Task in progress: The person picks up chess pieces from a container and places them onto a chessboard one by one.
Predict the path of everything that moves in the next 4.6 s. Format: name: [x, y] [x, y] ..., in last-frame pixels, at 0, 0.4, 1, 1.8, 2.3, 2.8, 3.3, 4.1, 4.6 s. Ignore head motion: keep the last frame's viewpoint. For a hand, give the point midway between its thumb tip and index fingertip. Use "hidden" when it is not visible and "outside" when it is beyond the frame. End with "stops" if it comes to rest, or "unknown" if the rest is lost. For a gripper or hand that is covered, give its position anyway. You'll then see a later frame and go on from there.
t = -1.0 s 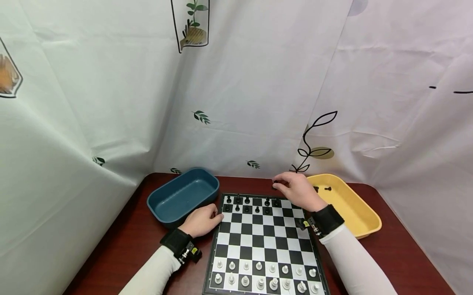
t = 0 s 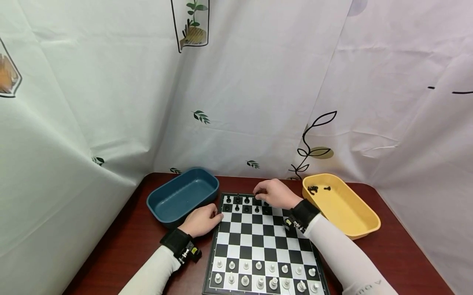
right hand: [256, 197] [256, 199] [256, 199] [256, 195] [271, 183] [293, 177] [311, 176] [318, 185] [314, 191]

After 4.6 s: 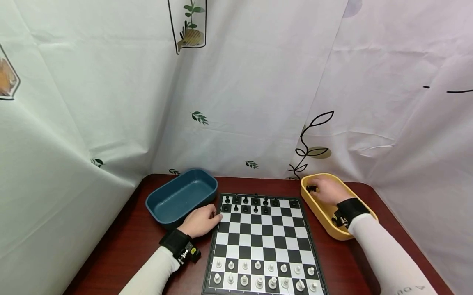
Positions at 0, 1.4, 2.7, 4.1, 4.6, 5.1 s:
black chess pawn: [313, 188] [315, 190] [320, 182] [280, 197] [276, 204] [276, 209]
right hand: [312, 190] [317, 194] [318, 184] [283, 200] [278, 208] [278, 211]

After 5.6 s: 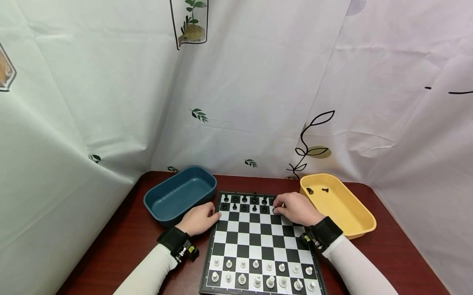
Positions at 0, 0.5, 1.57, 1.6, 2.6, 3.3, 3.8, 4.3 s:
black chess knight: [310, 190] [310, 190] [310, 190] [310, 190] [310, 190] [311, 191] [312, 190] [319, 197]
right hand: [276, 211] [278, 208] [312, 179] [314, 178] [316, 186] [312, 196] [315, 201] [323, 205]

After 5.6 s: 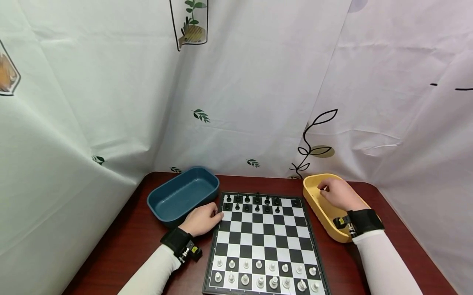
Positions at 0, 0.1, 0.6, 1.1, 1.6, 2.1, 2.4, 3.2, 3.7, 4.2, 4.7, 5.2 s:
black chess knight: [323, 188] [322, 186] [318, 178] [315, 178] [310, 180] [301, 183] [295, 187] [289, 195] [287, 199] stops
right hand: [323, 192] [322, 189] [318, 181] [315, 181] [310, 183] [301, 187] [294, 191] [290, 197] [289, 201] [289, 202] [290, 199] [312, 183]

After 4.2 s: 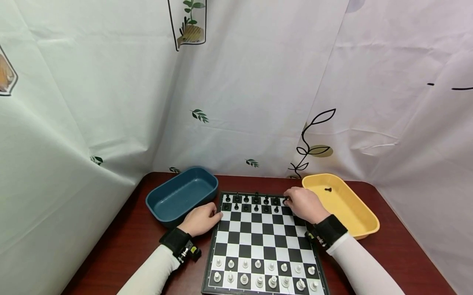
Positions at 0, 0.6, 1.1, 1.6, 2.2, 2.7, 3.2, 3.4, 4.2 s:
black chess pawn: [328, 189] [328, 189] [328, 189] [328, 189] [328, 189] [328, 189] [328, 191] [329, 191] [333, 198]
right hand: [288, 202] [289, 198] [310, 182] [327, 181] [329, 188] [329, 197] [330, 199] [330, 198] [340, 208]

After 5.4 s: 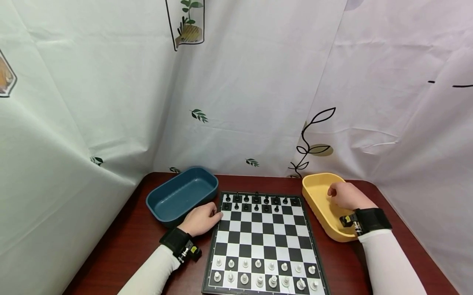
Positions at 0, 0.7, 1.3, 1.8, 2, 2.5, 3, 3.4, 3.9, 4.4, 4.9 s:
black chess pawn: [332, 193] [328, 182] [324, 176] [310, 179] [304, 182] [298, 188] [294, 194] [290, 197] [287, 205] stops
right hand: [336, 199] [328, 184] [325, 178] [311, 182] [305, 185] [299, 191] [296, 195] [293, 199] [289, 208] [288, 212] [289, 212]

